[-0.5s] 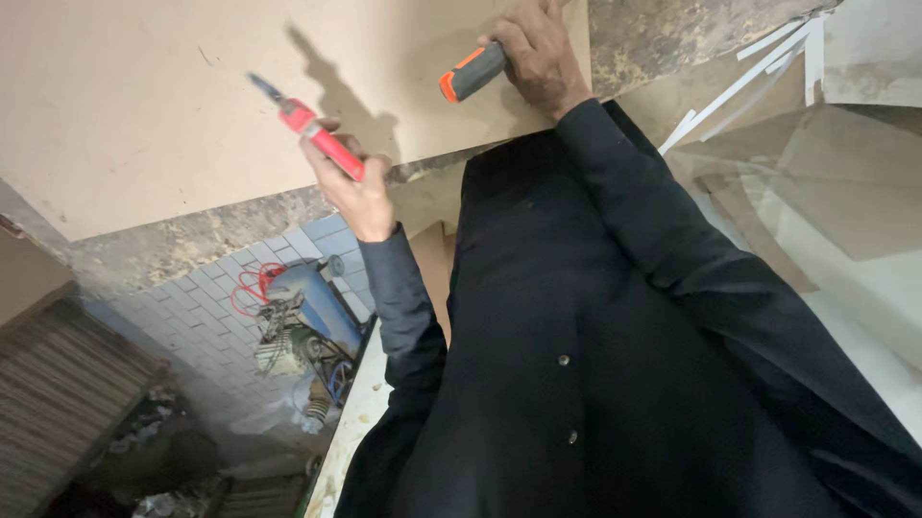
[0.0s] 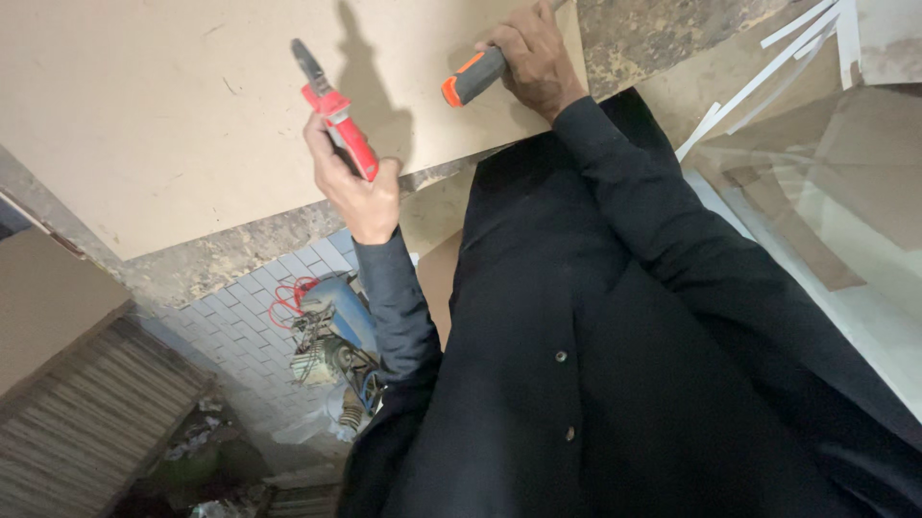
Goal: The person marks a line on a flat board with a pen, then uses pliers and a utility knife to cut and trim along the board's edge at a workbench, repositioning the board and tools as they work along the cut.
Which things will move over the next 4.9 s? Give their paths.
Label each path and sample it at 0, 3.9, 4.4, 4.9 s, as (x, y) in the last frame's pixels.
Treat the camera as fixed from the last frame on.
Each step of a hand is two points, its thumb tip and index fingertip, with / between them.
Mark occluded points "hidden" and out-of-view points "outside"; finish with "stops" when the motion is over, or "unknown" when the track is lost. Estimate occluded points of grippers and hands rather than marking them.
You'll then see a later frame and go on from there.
red-handled cutting pliers: (334, 112) hidden hidden outside
gray and orange handled tool: (490, 65) (574, 32) stops
right hand: (488, 45)/(494, 41) (541, 49)/(566, 57) stops

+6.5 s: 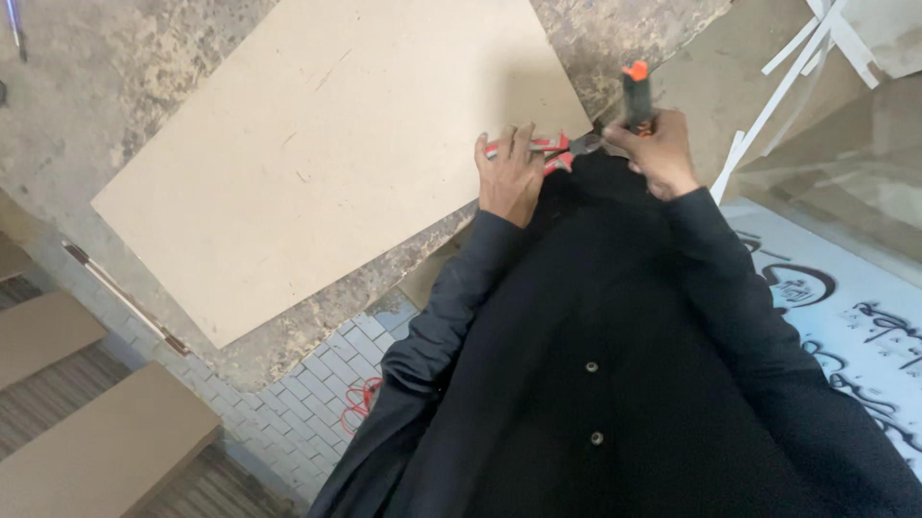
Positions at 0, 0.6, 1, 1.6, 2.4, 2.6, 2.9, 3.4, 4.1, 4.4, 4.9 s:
red-handled cutting pliers: (556, 151) (441, 148) (430, 153) (425, 164) (420, 164) (420, 160) (375, 112) (405, 104) (354, 165) (436, 92) (340, 139)
gray and orange handled tool: (638, 107) (512, 101) (469, 51) (463, 59) (470, 59) (472, 57) (487, 47) (487, 50) (487, 53) (482, 51) (463, 60)
left hand: (535, 167)/(537, 155) (445, 184)/(444, 153) (446, 185)/(435, 158) (442, 192)/(430, 164) (441, 192)/(427, 165) (438, 189)/(426, 163) (410, 161)/(395, 131) (436, 146)/(421, 112) (420, 137)/(382, 130) (448, 133)/(415, 95) (410, 129)/(336, 103)
right hand: (609, 134)/(614, 134) (526, 96)/(508, 79) (476, 45)/(458, 34) (475, 60)/(461, 35) (480, 58)/(470, 30) (486, 54)/(474, 26) (494, 40)/(489, 16) (494, 43)/(487, 18) (494, 44)/(490, 19) (488, 43)/(486, 21) (476, 60)/(470, 29)

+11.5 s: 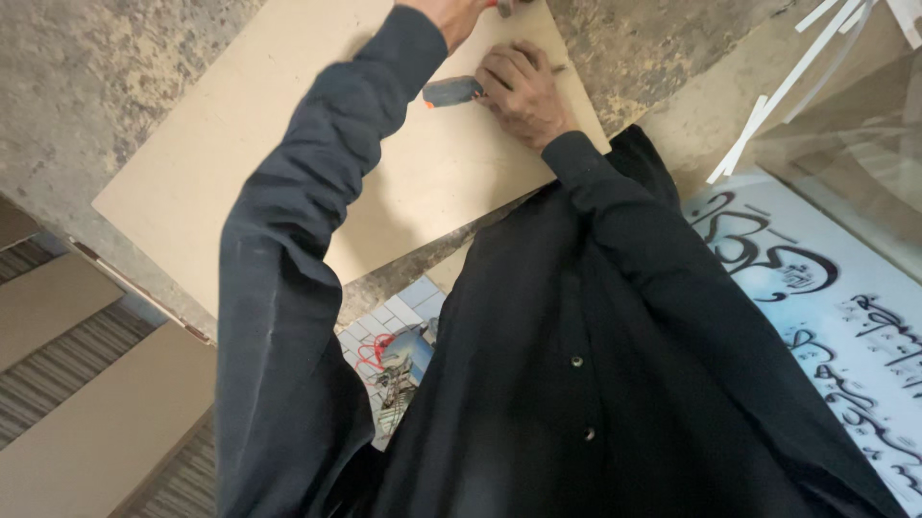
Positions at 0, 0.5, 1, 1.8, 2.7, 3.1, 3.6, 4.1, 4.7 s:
red-handled cutting pliers: hidden hidden hidden (411, 273) (387, 235) (434, 164) (428, 163) (418, 135) (314, 87)
gray and orange handled tool: (470, 89) (469, 87) (471, 85) (395, 211) (402, 78) outside outside outside outside
right hand: (481, 98)/(477, 72) (480, 94)/(474, 69) (477, 89)/(474, 66) (409, 238)/(409, 224) (416, 82)/(385, 66) outside outside outside outside

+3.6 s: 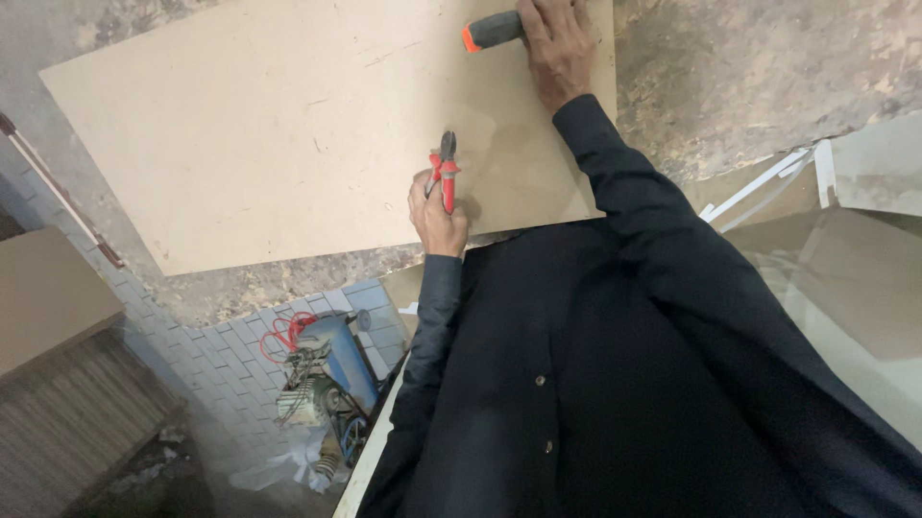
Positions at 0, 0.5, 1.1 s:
red-handled cutting pliers: (445, 168) (446, 140) (378, 61)
gray and orange handled tool: (511, 26) (517, 19) (547, 29)
left hand: (449, 207)/(447, 174) (458, 179)/(445, 142) (408, 103)/(363, 61)
right hand: (523, 23)/outside (528, 20)/outside (559, 21)/outside

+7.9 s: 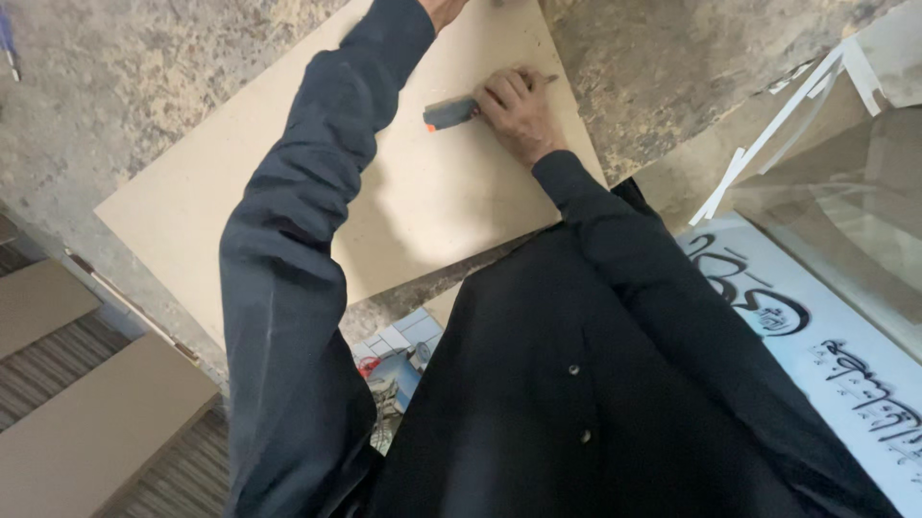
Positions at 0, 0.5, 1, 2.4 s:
red-handled cutting pliers: hidden hidden (473, 12) (381, 350)
gray and orange handled tool: (468, 108) (467, 107) (468, 107) (495, 86)
right hand: (476, 108)/(473, 88) (475, 109)/(471, 89) (476, 109)/(471, 85) (492, 95)/(486, 81)

